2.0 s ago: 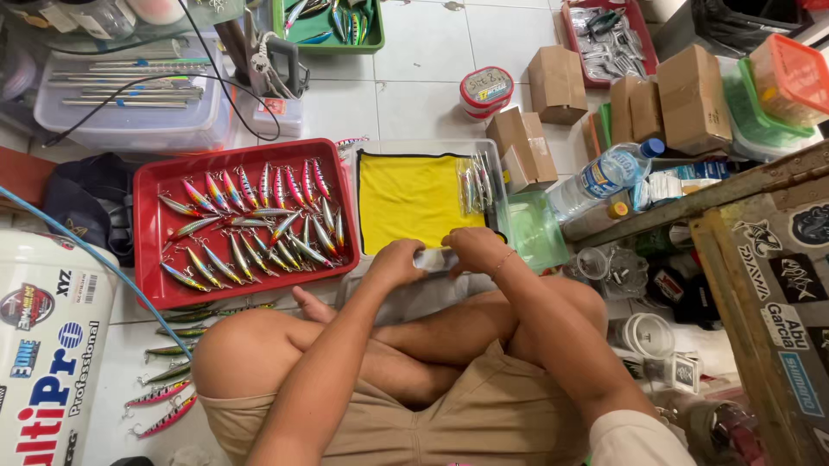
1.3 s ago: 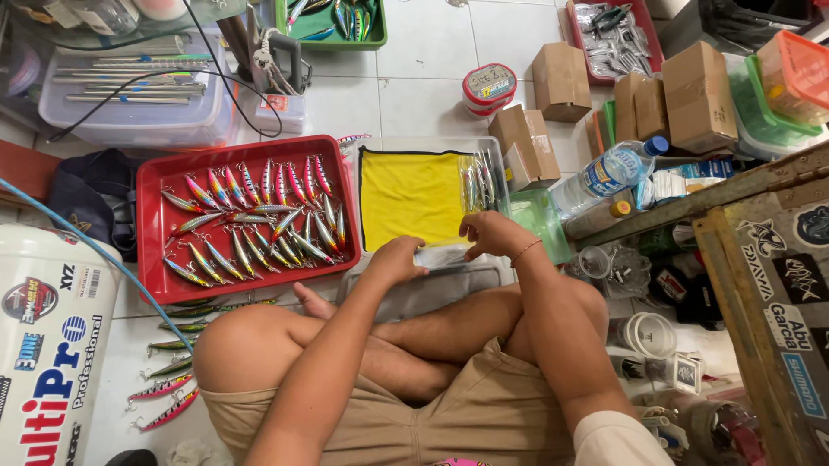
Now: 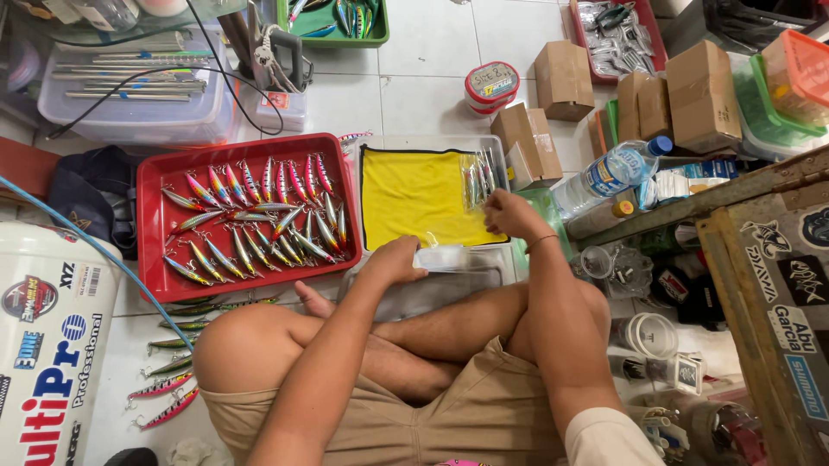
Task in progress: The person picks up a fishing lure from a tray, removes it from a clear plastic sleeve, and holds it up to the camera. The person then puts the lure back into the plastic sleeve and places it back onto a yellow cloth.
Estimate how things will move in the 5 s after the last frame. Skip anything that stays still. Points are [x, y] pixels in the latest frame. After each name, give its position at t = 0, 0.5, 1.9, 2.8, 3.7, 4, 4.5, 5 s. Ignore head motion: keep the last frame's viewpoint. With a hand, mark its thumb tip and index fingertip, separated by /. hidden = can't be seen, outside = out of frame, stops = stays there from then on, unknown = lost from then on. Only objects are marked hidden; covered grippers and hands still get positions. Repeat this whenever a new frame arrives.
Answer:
pink-headed silver fishing lure: [312, 246] [312, 246] [312, 246] [312, 246] [312, 246] [307, 240] [421, 171] [526, 113]
clear plastic sleeve: [462, 227] [451, 212] [429, 245] [403, 191] [234, 139] [235, 141] [279, 136] [423, 189]
left hand: [426, 273]/[418, 250] [406, 195]/[413, 199] [441, 227]/[462, 242] [391, 198]/[393, 180] [234, 168]/[249, 157] [234, 168]/[251, 152] [277, 164]/[296, 159] [408, 200]/[420, 186]
right hand: [485, 210]/[485, 206] [479, 180]/[478, 165] [444, 241]/[447, 242] [405, 187]/[419, 161] [316, 262]/[330, 258] [312, 253]/[319, 252] [413, 175]/[424, 166] [536, 98]/[554, 68]

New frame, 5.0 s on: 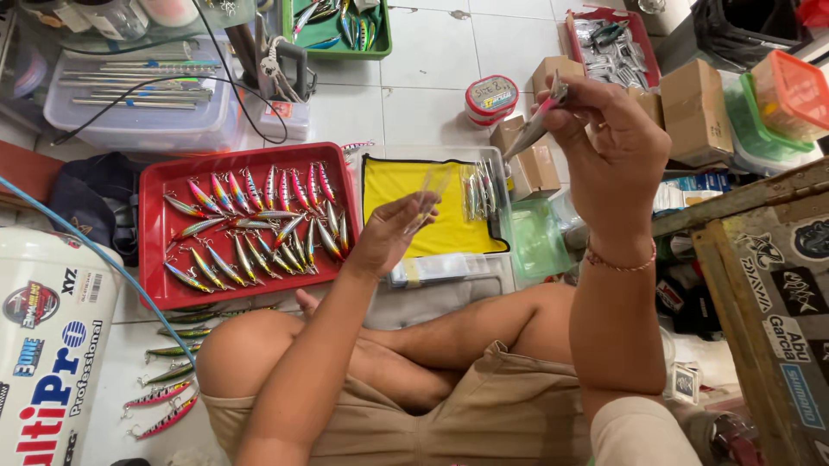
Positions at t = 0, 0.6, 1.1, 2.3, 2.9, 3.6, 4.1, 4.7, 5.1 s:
pink-headed silver fishing lure: [535, 127] [507, 161] [505, 171] [500, 175] [497, 177] stops
clear plastic sleeve: [429, 198] [448, 210] [450, 217] [458, 210] [460, 210] [464, 208] [464, 201] [470, 196] [472, 191]
left hand: [414, 209]/[426, 195] [427, 223]/[440, 212] [431, 228]/[447, 220] [432, 229]/[459, 223] [432, 230]/[458, 224] [433, 219]/[456, 221] [430, 215]/[454, 217] [426, 212]/[452, 212] [424, 208]/[451, 208]
right hand: [545, 113]/[564, 84] [523, 154]/[536, 124] [521, 161]/[529, 132] [512, 156]/[515, 130] [507, 160]/[513, 132] [491, 165]/[497, 148] [501, 156]/[506, 135] [507, 161]/[506, 141] [514, 154]/[507, 135]

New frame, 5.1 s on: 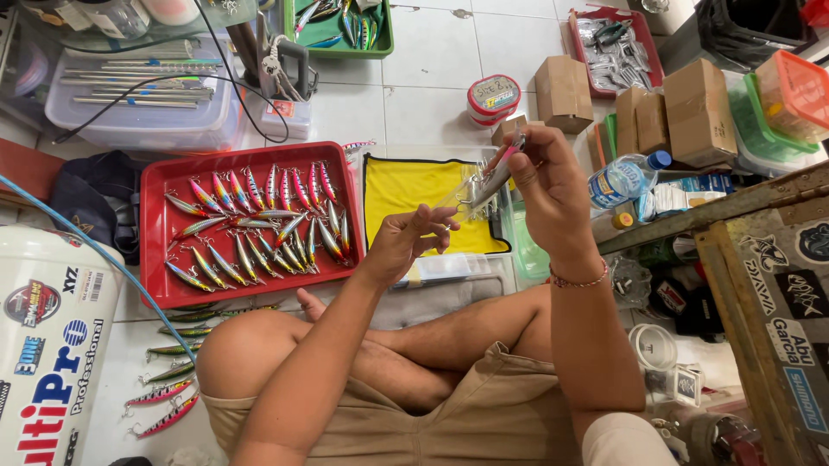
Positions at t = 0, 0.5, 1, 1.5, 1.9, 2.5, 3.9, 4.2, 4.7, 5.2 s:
pink-headed silver fishing lure: [494, 180] [488, 181] [473, 189] [470, 188] [418, 201] [395, 212] [390, 203] [388, 212] [385, 214] [390, 209]
clear plastic sleeve: [474, 192] [472, 191] [467, 189] [467, 183] [396, 193] [381, 201] [389, 196] [388, 206] [392, 215] [392, 206]
left hand: [426, 208]/[453, 208] [427, 212]/[451, 205] [424, 206]/[451, 200] [402, 221]/[399, 155] [356, 185]/[312, 148] [347, 180]/[327, 147] [345, 178]/[353, 162] [348, 176]/[348, 162] [330, 183]/[347, 154] [337, 182]/[356, 152]
right hand: [517, 155]/[509, 135] [508, 157]/[506, 138] [491, 162]/[493, 155] [505, 167]/[508, 148] [466, 210]/[455, 198] [439, 240]/[442, 230] [429, 241]/[427, 226] [427, 244]/[426, 231] [425, 246]/[426, 227] [430, 242]/[430, 226]

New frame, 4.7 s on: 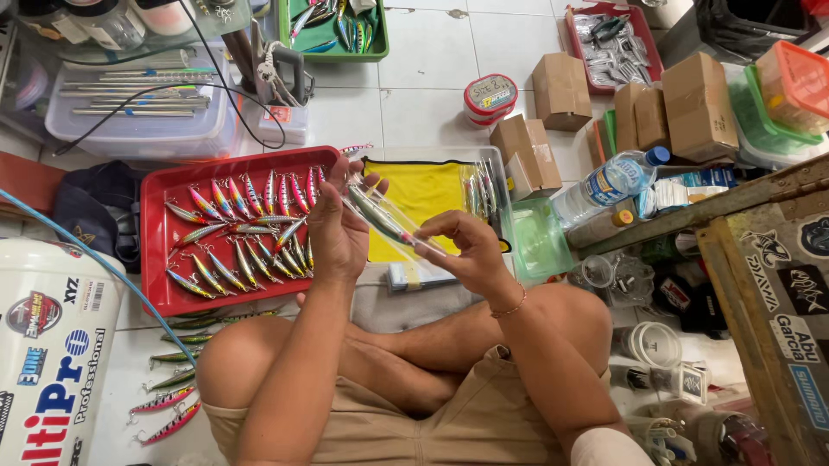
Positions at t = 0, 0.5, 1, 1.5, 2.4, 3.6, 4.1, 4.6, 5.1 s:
pink-headed silver fishing lure: [380, 217] [384, 212] [388, 210] [388, 213] [396, 213] [393, 213] [395, 214] [425, 204] [473, 164]
clear plastic sleeve: [386, 219] [385, 210] [388, 206] [388, 209] [394, 208] [393, 209] [398, 210] [427, 199] [477, 156]
left hand: [323, 188]/[340, 158] [329, 187]/[348, 157] [338, 185]/[357, 171] [340, 183]/[354, 173] [360, 187]/[357, 177] [379, 190]/[366, 169] [366, 186]/[364, 179] [391, 205]/[395, 211] [431, 225]/[422, 207]
right hand: [420, 249]/[421, 230] [425, 245]/[424, 229] [433, 237]/[428, 232] [432, 238]/[434, 234] [437, 233]/[436, 227] [439, 234]/[439, 228] [439, 231]/[441, 208] [457, 186]/[452, 177] [487, 152]/[483, 145]

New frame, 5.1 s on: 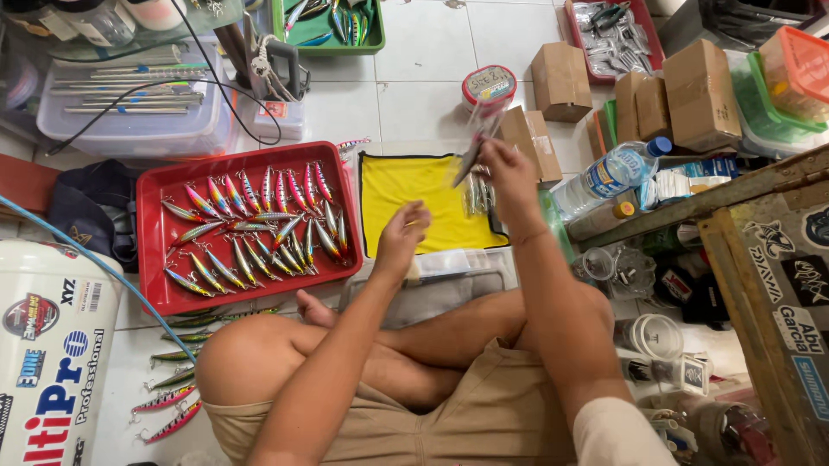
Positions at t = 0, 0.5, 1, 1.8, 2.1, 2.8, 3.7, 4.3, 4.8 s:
pink-headed silver fishing lure: [470, 158] [483, 184] hidden hidden hidden hidden hidden hidden hidden
clear plastic sleeve: [474, 149] [483, 181] hidden hidden hidden hidden hidden hidden hidden
clear plastic sleeve: hidden hidden [460, 234] [428, 244] [427, 246] [412, 264] [419, 238] [234, 161] [238, 153]
left hand: [429, 221]/[419, 202] [437, 282]/[433, 253] [438, 271]/[431, 245] [442, 222]/[451, 207] [410, 207]/[432, 178] [425, 232]/[455, 250] [430, 226]/[440, 220] [244, 183]/[253, 176] [242, 180]/[257, 169]
right hand: [485, 145]/[480, 138] [484, 173]/[490, 167] [453, 194]/[455, 194] [444, 194]/[445, 181] [428, 192]/[426, 179] [450, 229]/[434, 241] [442, 230]/[447, 224] [375, 196]/[388, 206] [329, 260]/[342, 250]

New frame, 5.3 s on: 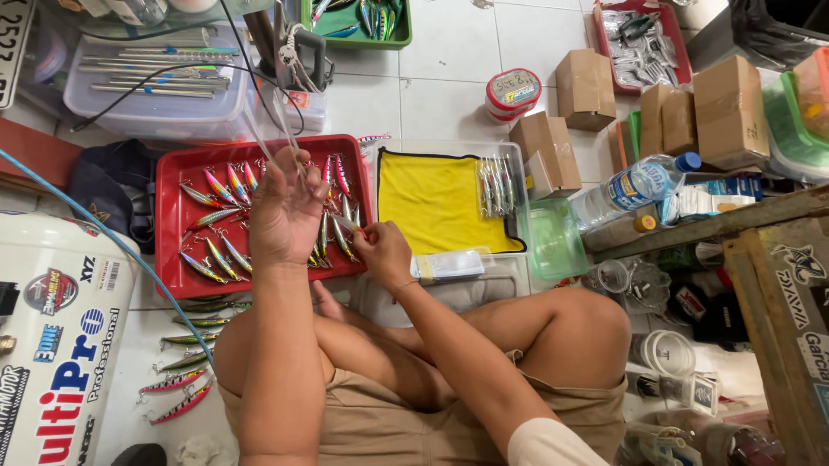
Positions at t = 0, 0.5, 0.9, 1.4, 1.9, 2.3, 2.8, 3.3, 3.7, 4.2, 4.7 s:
orange-headed silver fishing lure: [346, 224] [395, 190] [523, 125] [581, 183] [563, 225] [566, 229] [555, 229] [556, 216] [546, 205] [540, 202] [539, 201]
clear plastic sleeve: [275, 133] [277, 131] [377, 145] [462, 220] [480, 231] [484, 236] [491, 236] [499, 226] [498, 212] [501, 206] [512, 205]
left hand: [271, 164]/[292, 153] [273, 163]/[298, 153] [356, 170]/[375, 163] [448, 221]/[457, 210] [455, 235]/[464, 226] [458, 239]/[468, 230] [462, 241]/[474, 236] [469, 244]/[482, 229] [454, 227]/[468, 211] stops
right hand: [356, 235]/[366, 236] [403, 196]/[409, 188] [525, 123]/[535, 93] [618, 168]/[614, 135] [576, 214]/[565, 186] [576, 220]/[564, 190] [561, 211]/[547, 185] [572, 187]/[556, 163] [568, 178]/[562, 148] [559, 174]/[555, 141] [566, 173]/[560, 138]

